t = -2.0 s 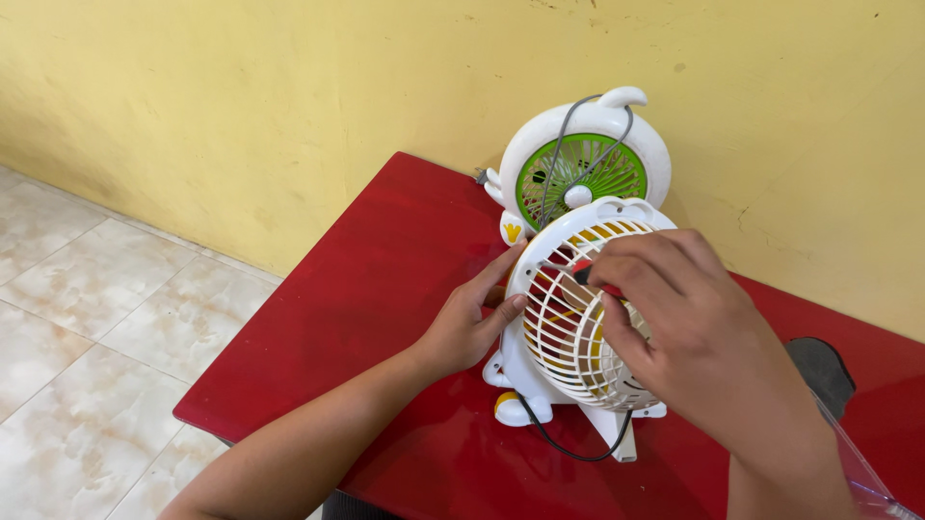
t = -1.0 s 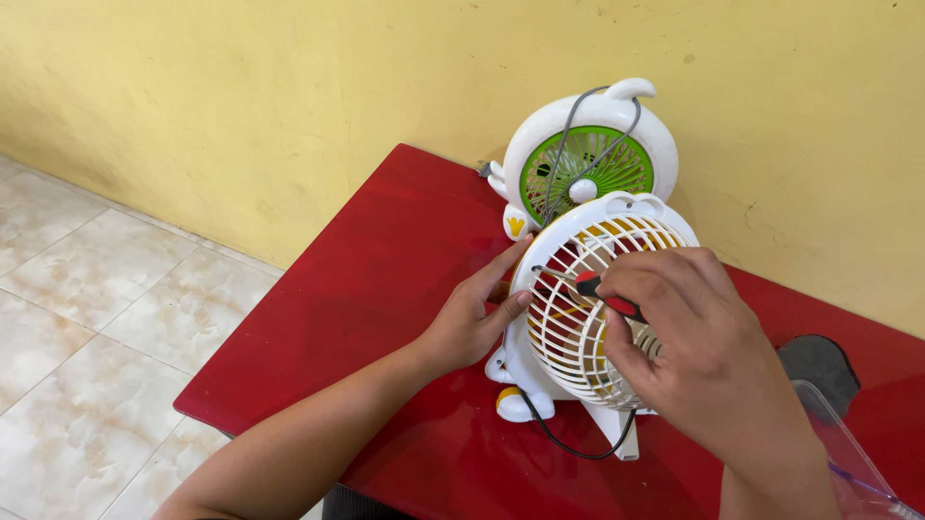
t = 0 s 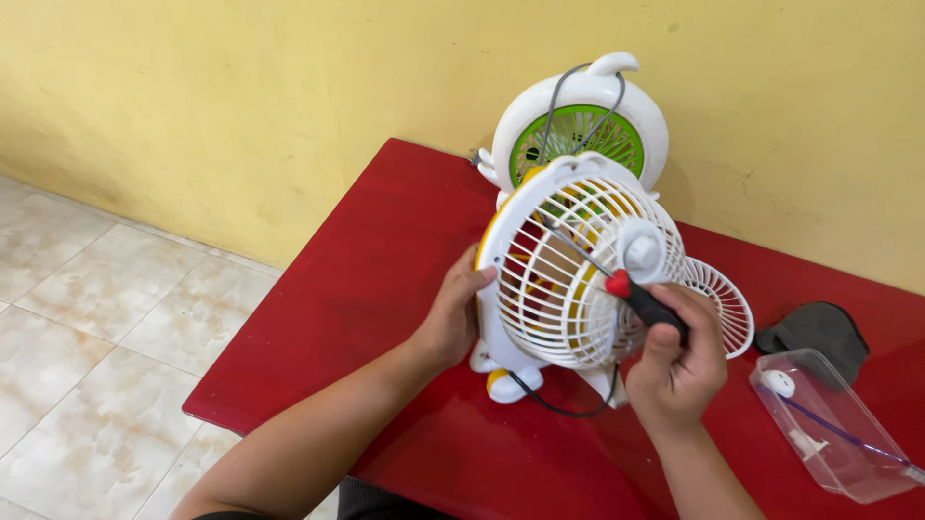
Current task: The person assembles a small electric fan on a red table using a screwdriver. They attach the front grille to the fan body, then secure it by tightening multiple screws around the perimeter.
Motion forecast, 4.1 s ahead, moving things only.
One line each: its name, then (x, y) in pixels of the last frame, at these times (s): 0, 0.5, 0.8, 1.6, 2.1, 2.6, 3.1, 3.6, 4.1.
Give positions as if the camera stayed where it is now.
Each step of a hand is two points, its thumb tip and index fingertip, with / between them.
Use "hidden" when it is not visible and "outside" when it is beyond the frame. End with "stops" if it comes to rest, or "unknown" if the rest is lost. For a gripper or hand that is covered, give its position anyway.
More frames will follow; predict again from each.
white and yellow fan: (575, 274) (564, 249) (576, 249) stops
red and black screwdriver: (622, 286) (602, 286) (602, 303) (572, 308) (559, 307) (567, 294) (564, 301) (566, 299) (571, 304)
left hand: (490, 269)/(511, 246) (477, 254)/(497, 243) (489, 259)/(504, 247) (486, 264)/(503, 252) stops
right hand: (657, 328)/(659, 294) (646, 295)/(648, 280) (637, 319)/(650, 301) (588, 341)/(609, 302) (573, 352)/(592, 310) (593, 329)/(609, 291) (572, 327)/(593, 299) (580, 337)/(593, 310) (592, 340)/(602, 314)

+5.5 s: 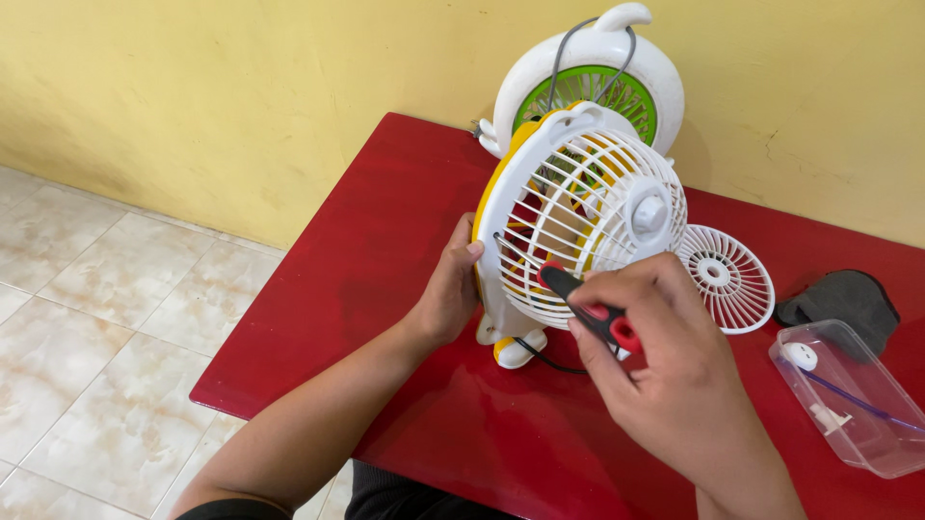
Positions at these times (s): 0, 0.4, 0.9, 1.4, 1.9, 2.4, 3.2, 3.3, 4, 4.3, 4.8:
white and yellow fan: (578, 228) (578, 229) (577, 229) (577, 230) (573, 227) (574, 231) (562, 222) stops
red and black screwdriver: (565, 285) (566, 271) (577, 266) (568, 275) (561, 269) (562, 281) (616, 308) (588, 331) (535, 348) (535, 349) (527, 346)
left hand: (478, 243)/(504, 229) (477, 243)/(503, 226) (478, 245)/(502, 232) (478, 244)/(502, 230) (473, 241)/(500, 224) (476, 243)/(501, 231) (461, 231)/(493, 206) (459, 222)/(489, 205) stops
right hand: (570, 326)/(583, 289) (582, 306)/(602, 269) (590, 301)/(616, 254) (583, 298)/(611, 259) (571, 299)/(596, 253) (579, 318)/(589, 294) (629, 331)/(662, 311) (604, 349)/(626, 331) (547, 380)/(557, 355) (535, 370)/(557, 347) (536, 377)/(541, 350)

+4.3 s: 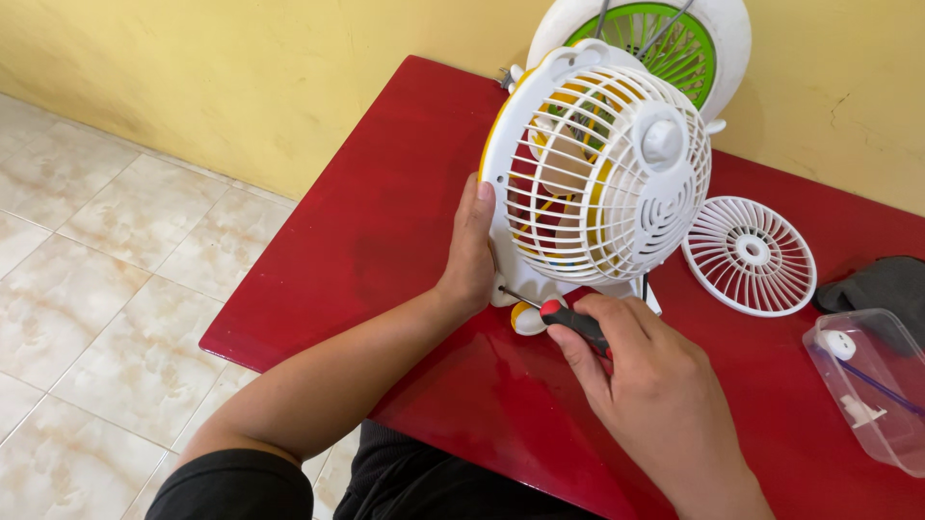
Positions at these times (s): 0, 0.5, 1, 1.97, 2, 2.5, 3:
right hand: (557, 337)/(581, 315) (558, 344)/(565, 316) (570, 344)/(573, 306) (572, 349)/(575, 323) (572, 348)/(577, 325) (580, 351)/(589, 306) (592, 322)/(609, 276)

